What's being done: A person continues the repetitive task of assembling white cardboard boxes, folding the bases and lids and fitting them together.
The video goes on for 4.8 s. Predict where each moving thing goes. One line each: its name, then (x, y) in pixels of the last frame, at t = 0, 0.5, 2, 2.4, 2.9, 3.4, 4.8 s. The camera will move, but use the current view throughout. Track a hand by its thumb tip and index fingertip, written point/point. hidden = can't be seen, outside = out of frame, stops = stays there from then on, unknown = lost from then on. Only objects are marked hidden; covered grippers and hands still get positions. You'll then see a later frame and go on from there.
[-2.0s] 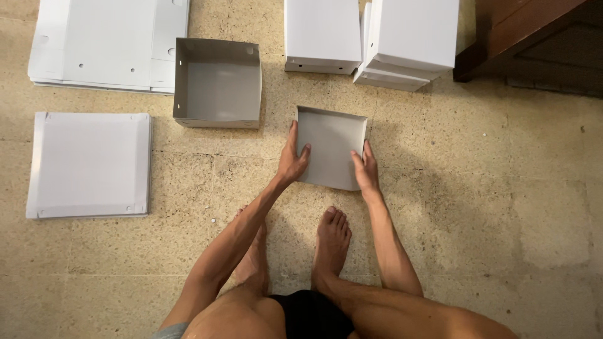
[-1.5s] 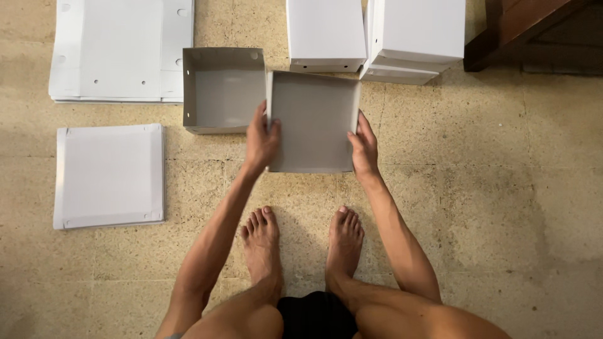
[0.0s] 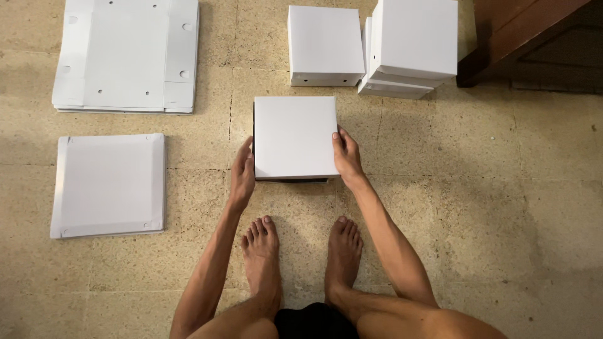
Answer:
shallow white cardboard box lid: (296, 137) (299, 142) (300, 144) (300, 144) (295, 143) (296, 143) (282, 180)
left hand: (248, 152)/(249, 134) (266, 158)/(258, 147) (262, 157)/(261, 160) (263, 156)/(263, 158) (269, 153)/(257, 141) (271, 113)/(258, 104) (279, 122)/(278, 132)
right hand: (332, 131)/(332, 124) (336, 142)/(341, 131) (337, 152)/(340, 131) (336, 153)/(339, 133) (332, 152)/(338, 138) (333, 120)/(340, 112) (326, 150)/(327, 162)

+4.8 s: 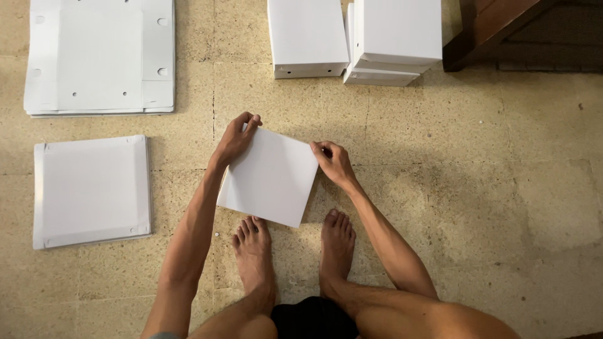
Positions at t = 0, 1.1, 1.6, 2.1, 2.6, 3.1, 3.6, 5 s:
shallow white cardboard box lid: (269, 176) (266, 167) (254, 140) (257, 137) (260, 132) (264, 129) (296, 153) (327, 173)
deep white cardboard box base: hidden hidden (259, 150) (262, 147) (264, 141) (265, 138) hidden hidden
left hand: (261, 116)/(262, 127) (271, 93)/(264, 89) (241, 159)/(204, 160) (254, 170)/(233, 174) (251, 160)/(226, 156) (238, 157)/(216, 165) (260, 155)/(254, 143) (295, 142)/(293, 131)
right hand: (311, 143)/(314, 154) (307, 155)/(312, 158) (281, 178)/(289, 176) (308, 138)/(311, 145) (304, 148)/(307, 151) (299, 157)/(303, 156) (317, 140)/(329, 137) (299, 139)/(303, 129)

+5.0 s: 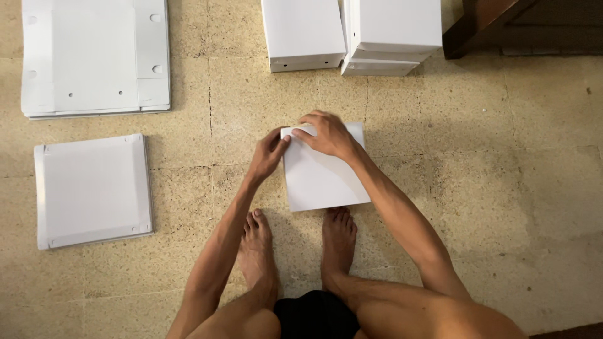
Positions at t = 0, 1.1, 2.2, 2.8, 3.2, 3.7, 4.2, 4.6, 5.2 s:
shallow white cardboard box lid: (325, 168) (329, 168) (337, 167) (336, 169) (333, 168) (334, 166) (337, 164) (335, 166) (331, 167)
left hand: (292, 137)/(290, 126) (287, 130)/(291, 134) (306, 136)/(306, 125) (291, 135)/(301, 129) (287, 137)/(287, 135) (295, 137)/(297, 127) (299, 131)/(292, 125) (307, 125)/(301, 124) (304, 127)/(296, 118)
right hand: (296, 134)/(300, 123) (279, 112)/(291, 126) (309, 128)/(319, 132) (300, 118)/(311, 129) (299, 121)/(316, 135) (299, 122)/(311, 132) (367, 122)/(364, 117) (370, 113)/(363, 117) (366, 119)/(367, 131)

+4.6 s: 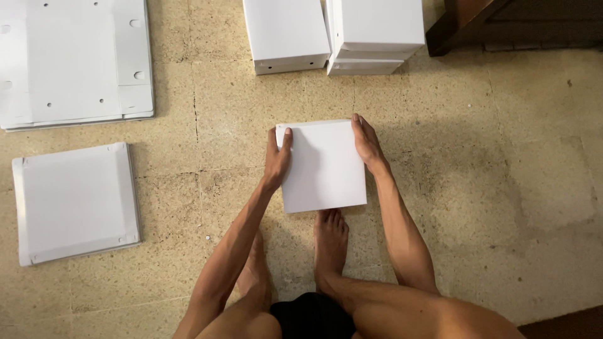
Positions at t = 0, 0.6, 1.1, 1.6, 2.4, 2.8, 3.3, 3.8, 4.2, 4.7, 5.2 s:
shallow white cardboard box lid: (322, 166) (318, 167) (319, 169) (319, 166) (314, 166) (291, 145) (273, 117) (307, 197) (295, 203) (287, 201) (281, 205)
left hand: (291, 126)/(286, 124) (288, 128)/(280, 120) (291, 128)/(286, 132) (290, 126)/(284, 130) (283, 130)/(265, 123) (313, 165)/(268, 123) (284, 171)/(237, 144) (262, 160)/(262, 133) (254, 158)/(260, 151) (234, 163)/(237, 159) (230, 161)/(235, 157)
right hand: (354, 111)/(348, 116) (351, 117)/(353, 129) (355, 114)/(346, 112) (348, 120)/(345, 119) (342, 121)/(350, 106) (335, 125)/(347, 110) (279, 199)/(286, 137) (311, 141)/(303, 134) (298, 156)/(289, 155) (335, 138)/(322, 132) (324, 147)/(319, 135)

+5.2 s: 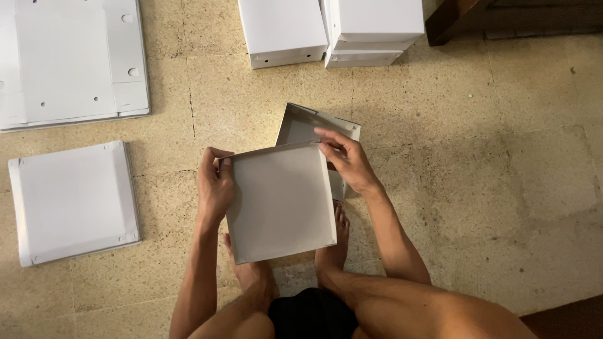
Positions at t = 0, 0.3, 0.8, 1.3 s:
shallow white cardboard box lid: (280, 202) (257, 198) (228, 135) (221, 153)
left hand: (227, 159)/(232, 155) (218, 145)/(223, 142) (288, 174)/(282, 167) (257, 185)/(257, 184)
right hand: (322, 143)/(317, 131) (306, 156)/(303, 152) (281, 170)/(278, 174) (262, 177)/(259, 183)

